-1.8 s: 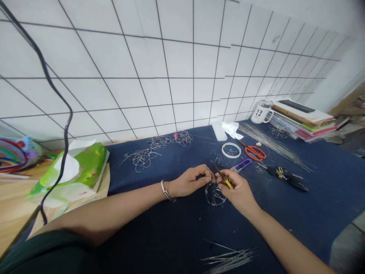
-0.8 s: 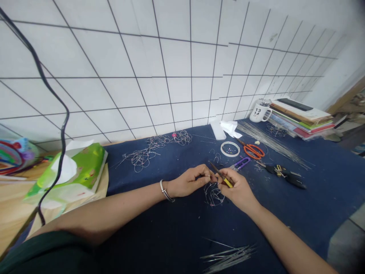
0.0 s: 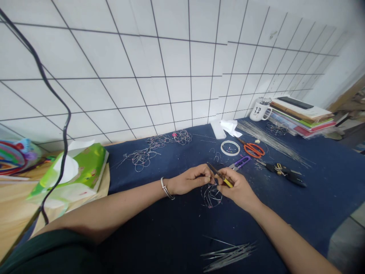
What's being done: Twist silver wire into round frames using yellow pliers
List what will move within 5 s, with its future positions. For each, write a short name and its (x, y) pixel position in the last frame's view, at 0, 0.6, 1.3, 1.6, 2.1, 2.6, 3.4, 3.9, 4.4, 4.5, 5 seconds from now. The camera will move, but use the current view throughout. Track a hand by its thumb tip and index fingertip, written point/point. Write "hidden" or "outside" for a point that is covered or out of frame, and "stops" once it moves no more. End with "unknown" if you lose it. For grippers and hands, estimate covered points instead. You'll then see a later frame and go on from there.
left hand: (209, 179)/(209, 182) (210, 177)/(209, 180) (210, 176)/(211, 177) (210, 175)/(210, 178) (210, 175)/(211, 178) (209, 174)/(209, 177) (213, 178)/(213, 181) (213, 178)/(215, 181) (213, 178)/(213, 181) (213, 178)/(213, 180) (213, 178)/(216, 177)
right hand: (220, 188)/(217, 181) (219, 185)/(217, 177) (219, 184)/(217, 176) (218, 183)/(216, 177) (217, 183)/(215, 176) (220, 182)/(217, 176) (222, 179)/(220, 175) stops

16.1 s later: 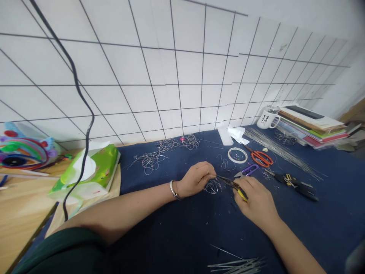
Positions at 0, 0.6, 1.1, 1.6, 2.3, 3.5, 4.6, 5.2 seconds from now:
round silver wire frame: (213, 186) (213, 186) (214, 187) (217, 190) (221, 189) (222, 193) (220, 195) (220, 195)
left hand: (213, 175)/(215, 177) (214, 178)/(216, 180) (215, 177)/(217, 179) (216, 177)/(217, 178) (219, 179)/(220, 181) (222, 188)/(224, 187) (216, 189)/(221, 189) (216, 189)/(221, 190)
right hand: (239, 191)/(235, 184) (239, 193)/(233, 185) (239, 193)/(233, 186) (231, 191)/(230, 186) (230, 190)/(228, 183) (230, 191)/(228, 184) stops

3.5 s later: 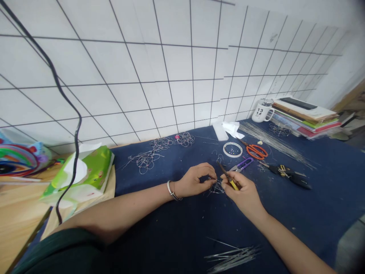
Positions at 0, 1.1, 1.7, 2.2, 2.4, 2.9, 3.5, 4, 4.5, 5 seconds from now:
yellow-handled pliers: (229, 178) (226, 178) (226, 178) (226, 178) (228, 177) (239, 167) (229, 151) (225, 148) (224, 149) (227, 160)
round silver wire frame: (216, 186) (215, 188) (214, 189) (215, 190) (215, 190) (209, 179) stops
left hand: (215, 182)/(217, 181) (211, 183)/(215, 183) (210, 183)/(215, 184) (211, 184)/(217, 184) (211, 182)/(215, 183) (207, 171)/(210, 173) stops
right hand: (224, 184)/(222, 178) (222, 185)/(220, 179) (222, 186)/(220, 179) (222, 186)/(219, 178) (224, 182)/(222, 177) (240, 170)/(241, 167) (228, 153)/(231, 152) (226, 150)/(230, 149) (226, 151)/(229, 150) (235, 162)/(232, 160)

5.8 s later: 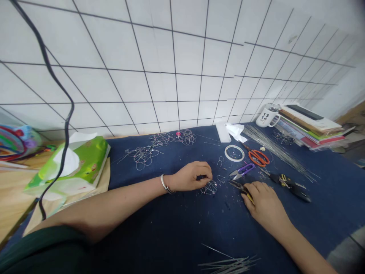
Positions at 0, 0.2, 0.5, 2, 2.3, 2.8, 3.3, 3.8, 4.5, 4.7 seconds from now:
yellow-handled pliers: (243, 189) (235, 176) (220, 172) (224, 177) (223, 177) (222, 176) (220, 178) (217, 181) stops
round silver wire frame: (209, 186) (209, 187) (209, 188) (210, 197) (210, 196) (211, 195) (211, 195) (210, 195) stops
left hand: (208, 179)/(212, 181) (208, 180)/(213, 183) (208, 181)/(212, 182) (210, 186)/(214, 189) (210, 185)/(212, 188) (207, 185)/(212, 187) (208, 183)/(211, 184) stops
right hand: (246, 195)/(245, 187) (236, 181)/(235, 179) (223, 177)/(220, 173) (221, 184)/(223, 184) (220, 180)/(221, 181) (222, 180)/(219, 178) (222, 181)/(218, 180) (219, 184)/(216, 183) stops

